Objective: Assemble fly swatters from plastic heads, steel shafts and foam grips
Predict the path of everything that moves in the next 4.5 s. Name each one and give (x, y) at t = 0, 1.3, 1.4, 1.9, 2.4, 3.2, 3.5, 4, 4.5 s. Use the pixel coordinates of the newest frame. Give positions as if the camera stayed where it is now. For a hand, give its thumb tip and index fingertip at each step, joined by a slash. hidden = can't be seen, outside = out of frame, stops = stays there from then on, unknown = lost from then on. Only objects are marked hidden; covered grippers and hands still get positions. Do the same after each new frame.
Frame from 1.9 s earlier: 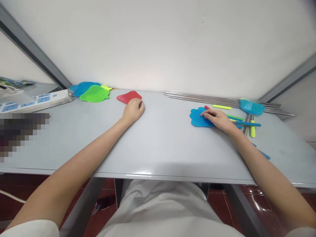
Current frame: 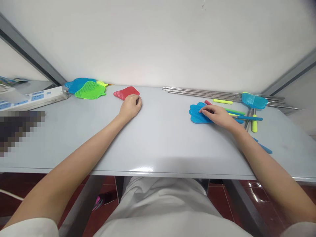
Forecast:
red plastic swatter head: (126, 93) (133, 91) (133, 92) (134, 92) (134, 92) (136, 90) (134, 86) (142, 84) (168, 98)
left hand: (140, 100)/(143, 101) (139, 98)/(143, 97) (139, 98)/(143, 97) (139, 99)/(144, 98) (139, 99)/(144, 98) (138, 98)/(143, 96) (135, 95)/(140, 93) (143, 96)/(148, 95) (166, 118)/(174, 116)
right hand: (203, 111)/(200, 114) (203, 111)/(200, 114) (203, 111)/(200, 114) (203, 111)/(199, 114) (203, 112)/(199, 114) (202, 113)/(198, 115) (202, 113)/(198, 115) (201, 112)/(198, 115) (199, 110)/(193, 110)

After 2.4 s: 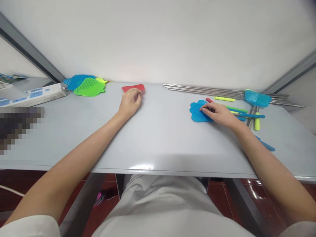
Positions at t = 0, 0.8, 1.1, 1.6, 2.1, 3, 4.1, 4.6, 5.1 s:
red plastic swatter head: (133, 89) (135, 87) (134, 82) (142, 80) (169, 95) (188, 115) (184, 111) (181, 110) (177, 122)
left hand: (139, 96)/(143, 95) (137, 95)/(142, 93) (134, 92)/(140, 90) (142, 93)/(148, 92) (166, 116)/(174, 114) (179, 141)/(186, 139) (166, 115)/(176, 107) (162, 109)/(166, 106) (167, 117)/(170, 118)
right hand: (204, 110)/(200, 111) (203, 111)/(199, 112) (203, 111)/(199, 113) (202, 110)/(199, 113) (200, 107)/(194, 108) (196, 107)/(192, 108) (194, 112)/(191, 117) (194, 111)/(188, 114) (187, 119)/(183, 124)

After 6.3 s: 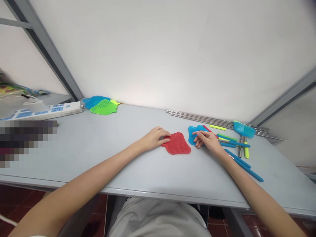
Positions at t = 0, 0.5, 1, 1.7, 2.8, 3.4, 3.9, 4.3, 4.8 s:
right hand: (197, 132)/(192, 135) (196, 132)/(192, 135) (188, 126)/(187, 129) (194, 119)/(193, 118) (195, 121)/(193, 121) (194, 121)/(192, 121) (193, 121)/(191, 122) (193, 121)/(191, 122) (202, 119)/(198, 119)

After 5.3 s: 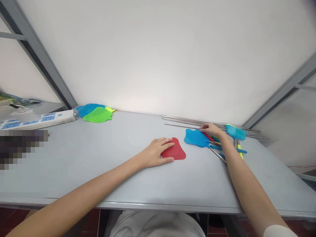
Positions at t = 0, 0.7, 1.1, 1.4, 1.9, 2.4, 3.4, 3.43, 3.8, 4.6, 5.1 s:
red plastic swatter head: (172, 149) (145, 131) (121, 124) (113, 123) (114, 123) (114, 123) (114, 123) (114, 123) (114, 123) (114, 123) (119, 126)
long steel shaft: (213, 130) (213, 131) (213, 126) (213, 115) (203, 121) (201, 129) (204, 126) (204, 126) (204, 127) (217, 133) (219, 140)
light blue swatter with short steel handle: (236, 132) (236, 132) (238, 130) (248, 132) (272, 147) stops
left hand: (173, 161)/(175, 145) (152, 135)/(148, 128) (129, 125)/(123, 123) (123, 123)/(120, 121) (138, 128)/(135, 122) stops
right hand: (200, 131)/(200, 130) (198, 128)/(197, 129) (201, 122)/(198, 122) (205, 111)/(199, 109) (187, 118)/(182, 117) (179, 128)/(176, 128) (188, 123)/(181, 121) (188, 123)/(181, 121) (190, 126)/(179, 121) (187, 124)/(173, 119) (180, 133)/(167, 129)

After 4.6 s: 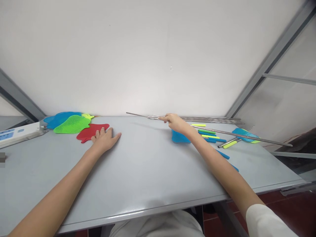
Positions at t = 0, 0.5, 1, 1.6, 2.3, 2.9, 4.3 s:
red plastic swatter head: (93, 132) (99, 134) stops
long steel shaft: (200, 128) (203, 134) (192, 136) (183, 134) (185, 141) (188, 149) (185, 148)
left hand: (121, 133)/(112, 129) (124, 134)/(115, 128) (142, 138)/(143, 130) (134, 138)/(140, 138) (145, 140)/(141, 145) (145, 141)/(141, 147) (144, 141)/(142, 148)
right hand: (172, 122)/(158, 119) (166, 132)/(153, 130) (162, 134)/(149, 132) (168, 134)/(168, 138) (241, 134)/(240, 139) (276, 152)/(272, 154) (243, 141)/(244, 142)

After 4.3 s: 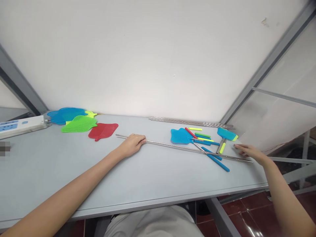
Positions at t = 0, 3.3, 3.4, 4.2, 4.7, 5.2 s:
long steel shaft: (183, 148) (200, 128) (199, 126) (190, 118) (187, 119) (189, 121)
left hand: (146, 140)/(143, 146) (139, 141)/(142, 143) (138, 140)/(141, 143) (139, 138)/(141, 141) (146, 136)/(147, 135) (144, 135)/(144, 138)

